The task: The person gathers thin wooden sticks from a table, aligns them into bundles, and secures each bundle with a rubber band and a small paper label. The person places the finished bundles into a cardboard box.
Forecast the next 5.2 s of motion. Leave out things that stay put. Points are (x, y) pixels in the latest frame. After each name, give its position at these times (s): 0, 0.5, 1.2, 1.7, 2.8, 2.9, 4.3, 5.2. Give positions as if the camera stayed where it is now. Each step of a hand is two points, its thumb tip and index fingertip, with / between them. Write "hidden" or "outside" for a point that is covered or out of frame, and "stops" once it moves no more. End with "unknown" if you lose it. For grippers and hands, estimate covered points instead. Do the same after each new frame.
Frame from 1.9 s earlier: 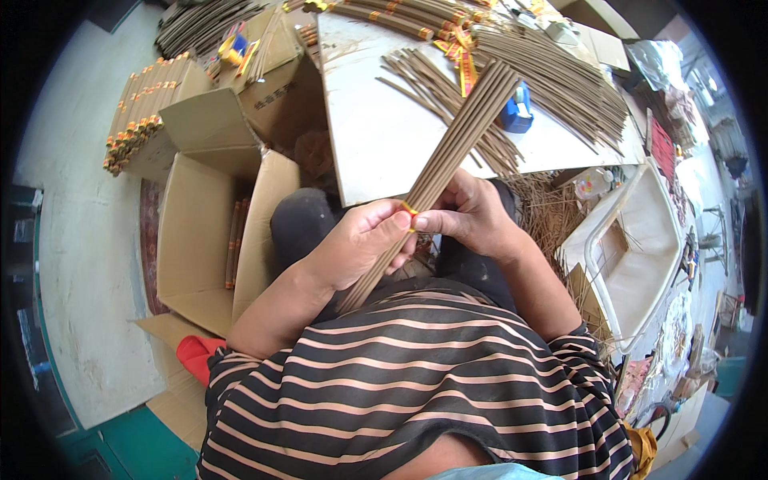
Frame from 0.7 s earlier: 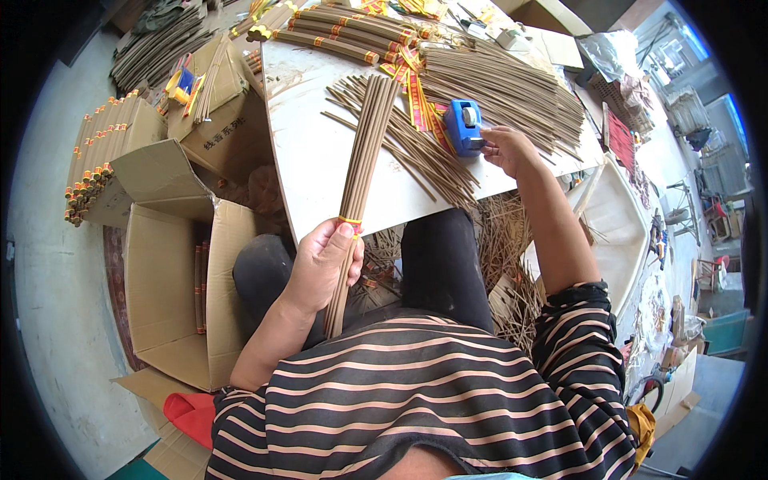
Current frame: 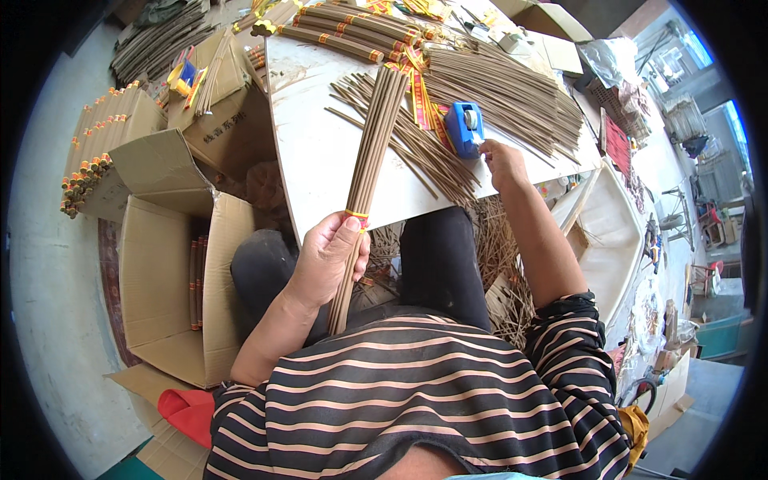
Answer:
bundle of thin wooden sticks: (361, 194) (361, 195) (360, 197) (356, 198) (362, 206) (360, 208) (362, 225) (365, 216)
left hand: (354, 220)/(367, 229) (354, 219)/(369, 228) (354, 221)/(369, 228) (348, 223)/(366, 229) (356, 227)/(369, 236) (362, 232)/(372, 238) (379, 246)/(364, 233) (379, 248)/(378, 239)
right hand: (480, 144)/(482, 151) (484, 144)/(488, 150) (482, 145)/(481, 148) (480, 143)/(479, 145) (452, 193)/(450, 194) (430, 229)/(432, 226) (365, 240)/(383, 236) (364, 244)/(381, 218)

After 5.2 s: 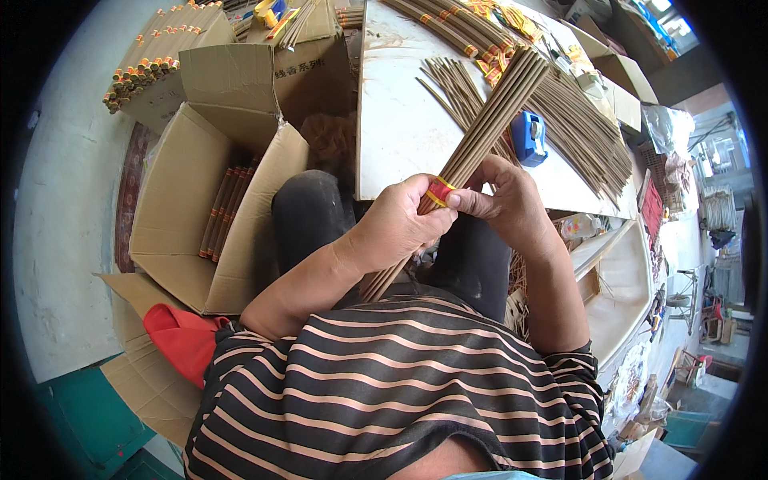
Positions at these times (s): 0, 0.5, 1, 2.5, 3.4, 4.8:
bundle of thin wooden sticks: (451, 178) (467, 167) (469, 163) (386, 155) (396, 152) (400, 160)
left hand: (455, 211)/(453, 204) (441, 173)/(464, 203) (435, 155)/(465, 193) (348, 30)/(370, 55) (376, 28)/(390, 55) (418, 44)/(447, 83)
right hand: (446, 201)/(462, 186) (462, 195)/(463, 188) (467, 185)/(465, 179) (442, 290)/(430, 147) (427, 289)/(387, 179) (419, 156)/(436, 32)

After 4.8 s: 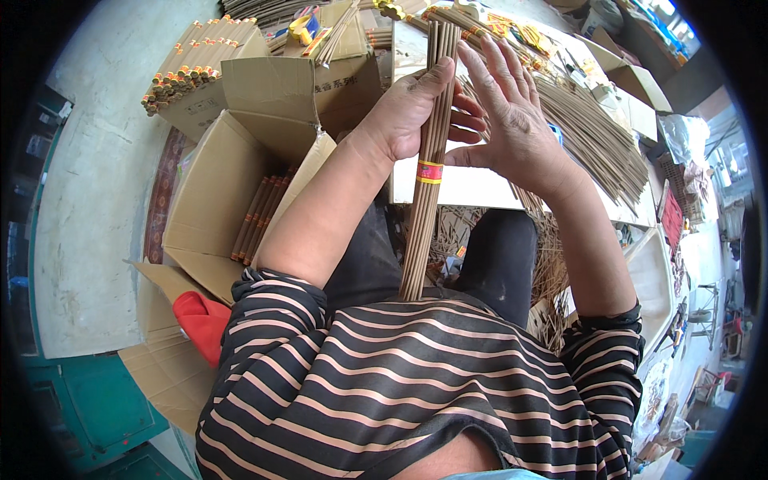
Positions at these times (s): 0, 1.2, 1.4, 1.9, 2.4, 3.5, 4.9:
bundle of thin wooden sticks: (431, 158) (452, 118) (454, 131) (463, 152) (474, 95) (474, 101) (477, 76)
left hand: (442, 59)/(468, 93) (456, 42)/(458, 58) (456, 32)/(454, 48) (457, 18)/(454, 50) (535, 59)/(504, 56) (519, 22)/(498, 6) (526, 64)/(512, 54)
right hand: (446, 156)/(456, 49) (440, 157)/(470, 87) (429, 166)/(445, 166) (436, 189)/(449, 191) (439, 111)/(442, 87) (429, 100)/(438, 91) (428, 99)/(438, 73)

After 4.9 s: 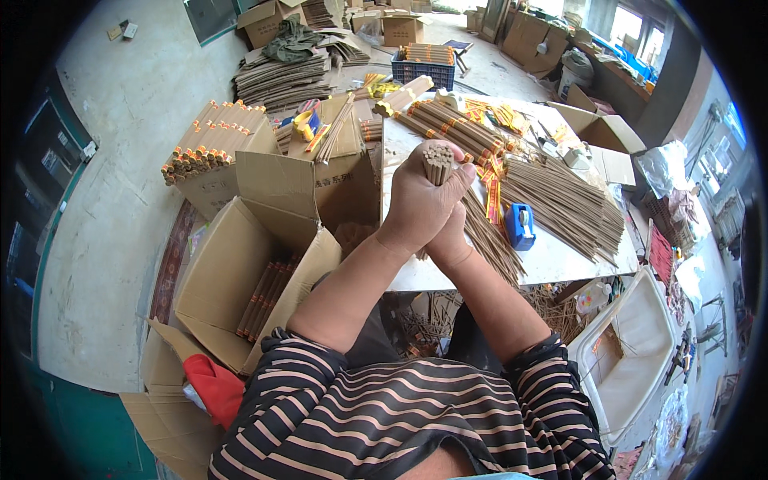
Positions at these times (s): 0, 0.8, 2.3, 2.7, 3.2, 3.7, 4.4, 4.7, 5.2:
bundle of thin wooden sticks: (437, 182) (373, 330) (384, 322) (379, 308) (378, 312) (378, 322) (377, 345) stops
red and yellow paper label strip: hidden hidden (490, 209) (498, 200) (488, 205) (478, 240) (441, 316) stops
left hand: (471, 168)/(460, 161) (456, 294)/(457, 277) (415, 285)/(421, 308) (407, 274)/(415, 297) (405, 275)/(413, 299) (409, 283)/(416, 305) (419, 296)/(431, 302) stops
right hand: (402, 203)/(409, 181) (447, 249)/(449, 253) (488, 201)/(497, 204) (494, 201)/(505, 200) (489, 196)/(500, 198) (465, 231)/(464, 238) (429, 298)/(432, 309) (427, 297)/(429, 306) (424, 294)/(428, 304)

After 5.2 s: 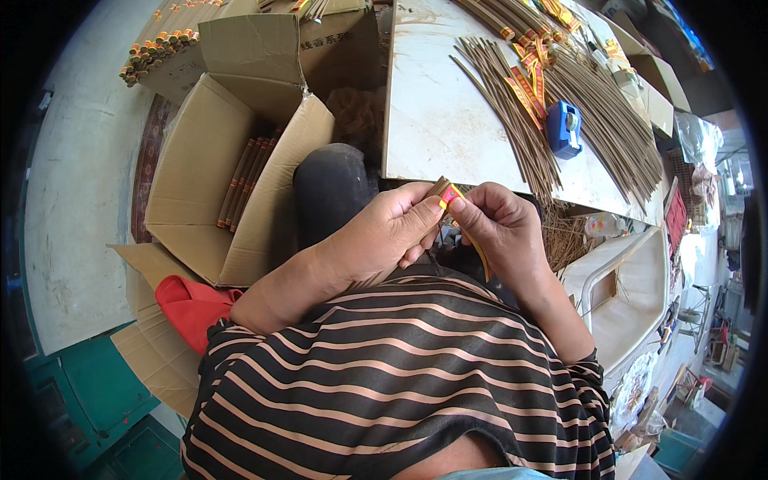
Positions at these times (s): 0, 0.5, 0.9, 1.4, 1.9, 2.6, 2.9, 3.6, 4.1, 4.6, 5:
bundle of thin wooden sticks: (378, 266) (379, 265) (381, 264) (384, 270) (384, 268) (380, 271) (379, 270) (388, 270) (390, 270) (402, 266) (401, 261)
red and yellow paper label strip: (468, 233) (470, 231) (502, 212) (496, 172) (494, 167) (463, 232) (463, 237) (450, 211) (451, 212) (454, 215) (450, 207)
left hand: (440, 198)/(454, 206) (440, 198)/(454, 207) (439, 199)/(449, 217) (447, 209)/(459, 206) (444, 207)/(457, 210) (442, 208)/(456, 216) (438, 207)/(455, 217) (433, 198)/(459, 218) (437, 199)/(457, 227) (437, 198)/(459, 222) (440, 195)/(455, 209)
right hand: (453, 202)/(453, 214) (457, 203)/(457, 217) (503, 175)/(499, 175) (513, 155)/(519, 159) (519, 152)/(524, 151) (453, 216)/(457, 226) (450, 215)/(456, 227) (454, 218)/(456, 231) (454, 223)/(457, 234) (454, 222)/(465, 230) (459, 208)/(479, 206)

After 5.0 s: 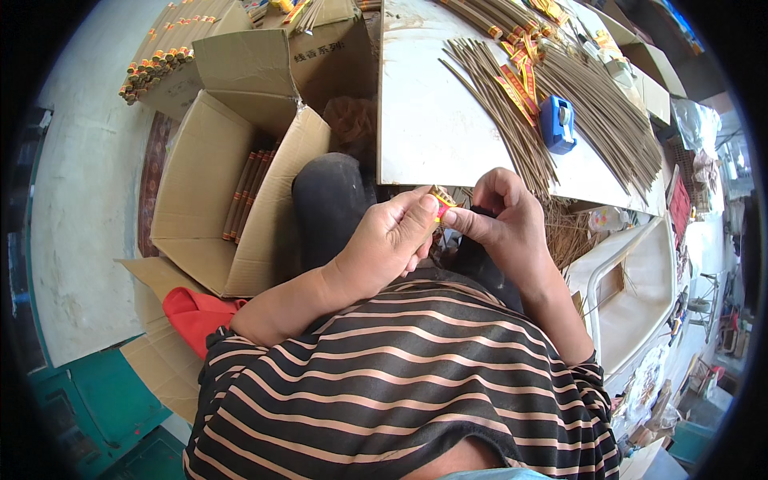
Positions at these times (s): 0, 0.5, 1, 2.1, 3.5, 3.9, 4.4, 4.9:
bundle of thin wooden sticks: (396, 264) (405, 267) (406, 275) (417, 278) (417, 275) (409, 278) (406, 278) (399, 275)
red and yellow paper label strip: (443, 209) (450, 209) (464, 227) (471, 226) (476, 235) (472, 233) (470, 230) (457, 223)
left hand: (430, 197)/(448, 211) (443, 212)/(445, 184) (453, 223)/(466, 193) (472, 226)/(474, 217) (446, 206)/(476, 213) (456, 208)/(472, 242) (452, 212)/(463, 248) (446, 206)/(457, 232)
right hand: (451, 209)/(472, 207) (452, 223)/(446, 223) (463, 240)/(449, 234) (473, 249)/(459, 231) (478, 253)/(464, 234) (471, 253)/(464, 239) (468, 259)/(462, 241) (484, 237)/(490, 228)

